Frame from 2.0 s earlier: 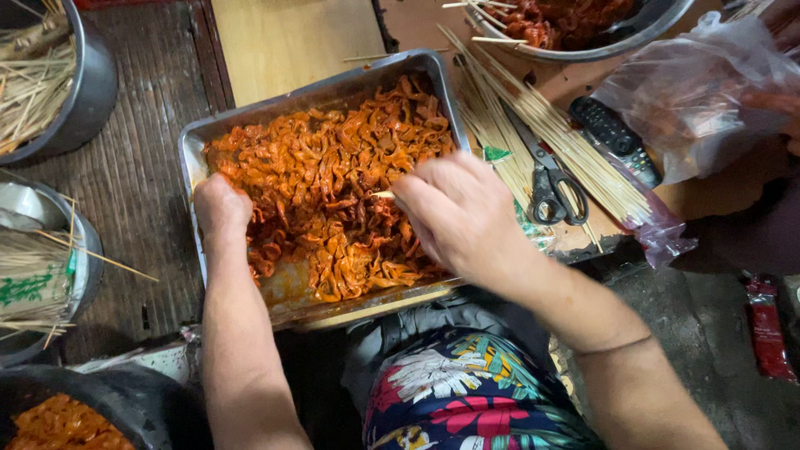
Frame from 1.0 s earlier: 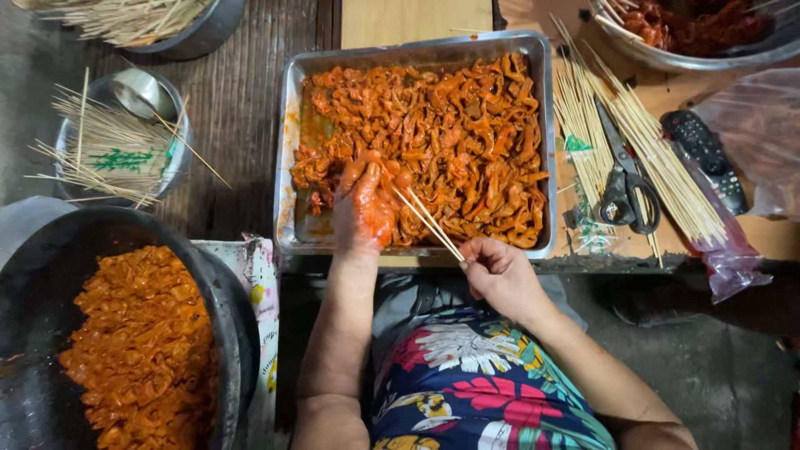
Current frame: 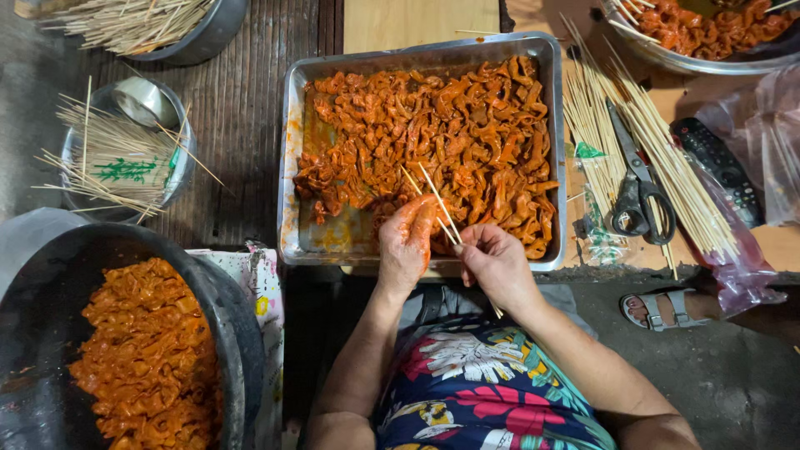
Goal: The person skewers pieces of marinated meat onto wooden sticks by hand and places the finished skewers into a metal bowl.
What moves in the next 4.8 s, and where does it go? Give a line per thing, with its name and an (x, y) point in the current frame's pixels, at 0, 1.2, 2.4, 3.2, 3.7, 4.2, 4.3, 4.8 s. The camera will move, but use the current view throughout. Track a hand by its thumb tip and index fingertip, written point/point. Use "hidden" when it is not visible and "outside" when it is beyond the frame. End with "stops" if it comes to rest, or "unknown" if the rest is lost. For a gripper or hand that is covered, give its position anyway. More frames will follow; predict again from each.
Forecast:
wooden skewer: (444, 229) (434, 209) (458, 198) (429, 215) (418, 227) (414, 226) (415, 225) (423, 209)
wooden skewer: (451, 225) (450, 207) (479, 201) (448, 218) (435, 229) (427, 222) (427, 218) (443, 207)
left hand: (429, 211)/(434, 200) (353, 158)/(351, 141) (336, 187)/(346, 167) (356, 183)/(355, 176) (350, 175)/(354, 166) (364, 185)/(364, 173) (374, 188)/(373, 175) (319, 198)/(323, 178)
right hand: (459, 246)/(462, 245) (468, 244)/(469, 243) (493, 244)/(495, 243) (471, 254)/(471, 251) (460, 261)/(459, 258) (449, 257)/(451, 254) (451, 254)/(450, 251) (462, 243)/(462, 241)

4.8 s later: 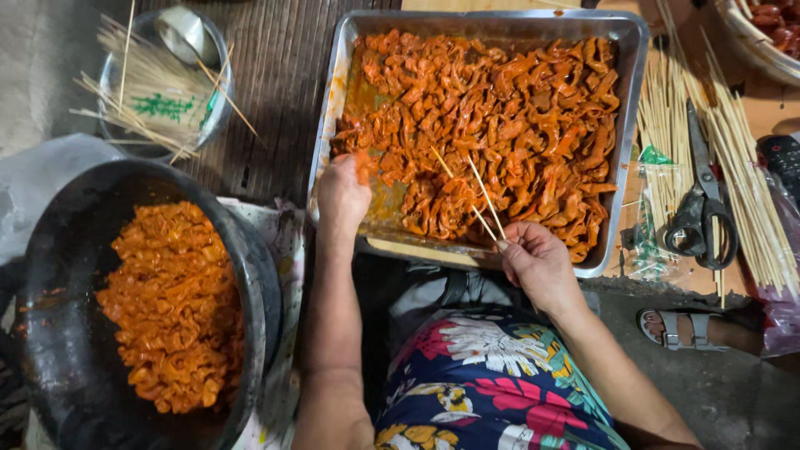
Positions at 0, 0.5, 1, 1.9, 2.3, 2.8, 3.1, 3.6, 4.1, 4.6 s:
wooden skewer: (468, 200) (459, 198) (446, 212) (444, 212) (446, 200) (464, 197) (463, 195) (455, 199) (464, 199) (441, 206)
wooden skewer: (489, 201) (480, 199) (467, 212) (459, 208) (468, 200) (486, 201) (483, 198) (479, 202) (484, 201) (462, 208)
left hand: (359, 171)/(367, 151) (381, 171)/(371, 167) (385, 153)/(387, 143) (406, 169)/(409, 153) (398, 175)/(398, 148) (359, 164)/(355, 159) (363, 162)/(367, 142) (367, 172)/(361, 170) (360, 124)/(361, 124) (379, 145)/(379, 137)
right hand: (502, 242)/(502, 241) (497, 244)/(497, 242) (489, 252)/(489, 249) (479, 247)/(481, 246) (490, 241)/(488, 237) (503, 243)/(502, 239) (501, 240)/(501, 239) (498, 242)/(496, 241) (504, 245)/(503, 243) (484, 249)/(486, 243)

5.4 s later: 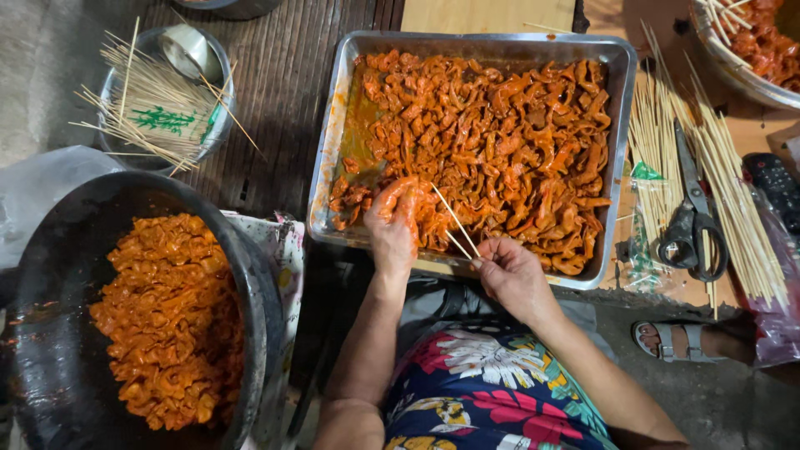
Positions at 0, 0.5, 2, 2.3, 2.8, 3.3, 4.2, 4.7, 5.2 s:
wooden skewer: (436, 221) (427, 216) (446, 216) (445, 218) (440, 214) (444, 203) (453, 209) stops
wooden skewer: (456, 221) (443, 211) (463, 217) (461, 218) (453, 208) (464, 200) (472, 210) stops
left hand: (411, 192)/(414, 184) (418, 196)/(421, 188) (392, 155)/(389, 147) (397, 160)/(391, 151) (408, 168)/(406, 158) (448, 180)/(443, 174) (418, 169)/(425, 155) (406, 161)/(402, 153) (391, 179)/(392, 159)
right hand: (475, 262)/(476, 257) (459, 249)/(461, 250) (484, 256)/(486, 251) (482, 256)/(484, 252) (472, 247)/(473, 245) (472, 239)/(475, 242) (489, 251)/(491, 249) (481, 249)/(483, 249) (485, 247)/(485, 246)

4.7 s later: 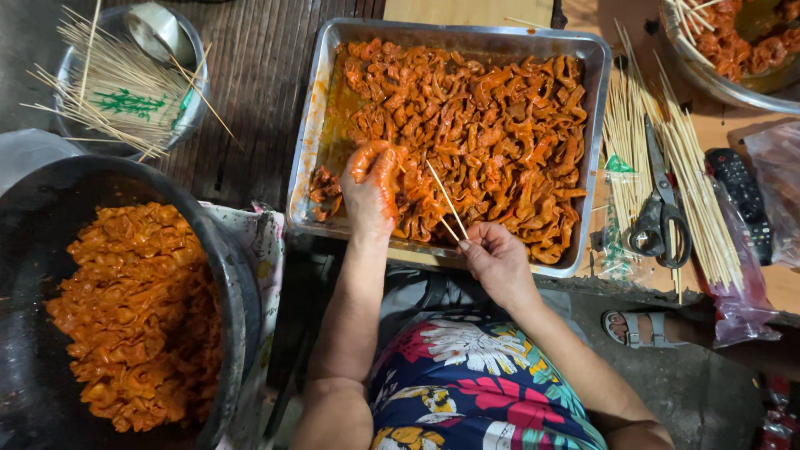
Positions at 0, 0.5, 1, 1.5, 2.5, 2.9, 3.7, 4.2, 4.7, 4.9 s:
wooden skewer: (429, 205) (433, 201) (444, 207) (459, 184) (453, 191) (458, 194) (445, 206) (439, 211) (460, 196) (452, 193)
wooden skewer: (449, 202) (454, 200) (471, 209) (496, 195) (486, 206) (491, 209) (482, 216) (473, 217) (501, 206) (494, 202)
left hand: (390, 152)/(386, 144) (374, 170)/(375, 150) (430, 165)/(426, 157) (334, 150)/(332, 138) (375, 102)/(369, 98) (369, 117)/(363, 112) (391, 145)/(388, 133) (406, 156)/(406, 136) (375, 156)/(371, 147) (398, 166)/(406, 153)
right hand: (463, 242)/(465, 242) (467, 241)/(467, 239) (477, 242)/(470, 252) (498, 239)/(491, 241) (490, 249)/(485, 250) (493, 252)/(486, 250) (488, 260)/(481, 256) (484, 257)/(478, 253) (503, 250)/(499, 248) (493, 246)/(487, 245)

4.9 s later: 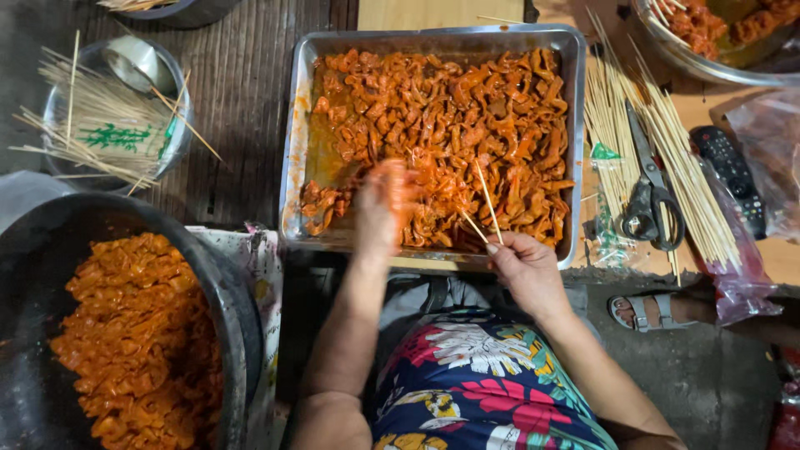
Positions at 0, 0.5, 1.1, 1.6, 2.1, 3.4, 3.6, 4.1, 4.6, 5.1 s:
wooden skewer: (448, 199) (450, 212) outside (720, 18) hidden hidden hidden hidden hidden hidden
wooden skewer: (490, 204) (473, 213) outside (742, 91) (599, 213) (527, 212) (518, 213) (509, 219) (504, 222) (492, 219)
left hand: (390, 177)/(398, 164) (438, 165)/(440, 165) (398, 181)/(395, 168) (347, 133)/(337, 119) (477, 160)/(486, 155) (490, 214)/(504, 153) (493, 191)/(494, 174) (483, 176)/(485, 160) (489, 192)/(493, 181) (423, 170)/(425, 159)
right hand: (493, 248)/(487, 247) (483, 256)/(476, 253) (751, 60)/(759, 39) (735, 49)/(725, 42) (597, 246)/(583, 240) (541, 260)/(527, 259) (528, 258)/(514, 258) (523, 264)/(510, 264) (518, 263)/(508, 274) (516, 270)/(505, 261)

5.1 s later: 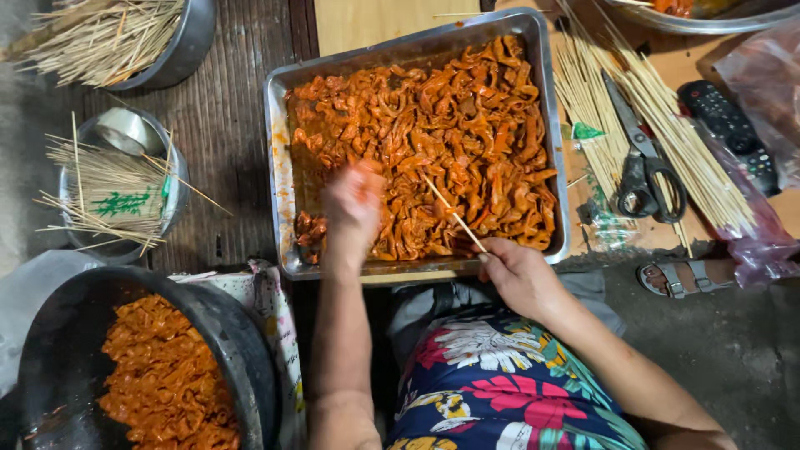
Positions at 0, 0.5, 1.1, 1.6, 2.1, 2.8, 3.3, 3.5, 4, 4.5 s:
wooden skewer: (455, 214) (456, 211) (428, 218) (427, 219) (427, 204) (434, 216) (434, 222) (433, 225) (437, 230) (417, 228)
left hand: (376, 180)/(376, 169) (346, 132)/(345, 124) (371, 172)/(380, 162) (393, 188)/(398, 170) (393, 185)/(415, 180) (385, 175)/(386, 157) (385, 187)/(393, 171) (382, 191)/(384, 171) (388, 201)/(400, 183) (367, 182)/(371, 175)
right hand: (488, 260)/(477, 252) (488, 257)/(478, 248) (468, 258)/(453, 254) (452, 249)/(440, 250) (454, 240)/(442, 246) (459, 247)/(447, 251) (462, 253)/(451, 255) (465, 257)/(452, 256) (462, 257)/(453, 264) (457, 261)/(445, 266)

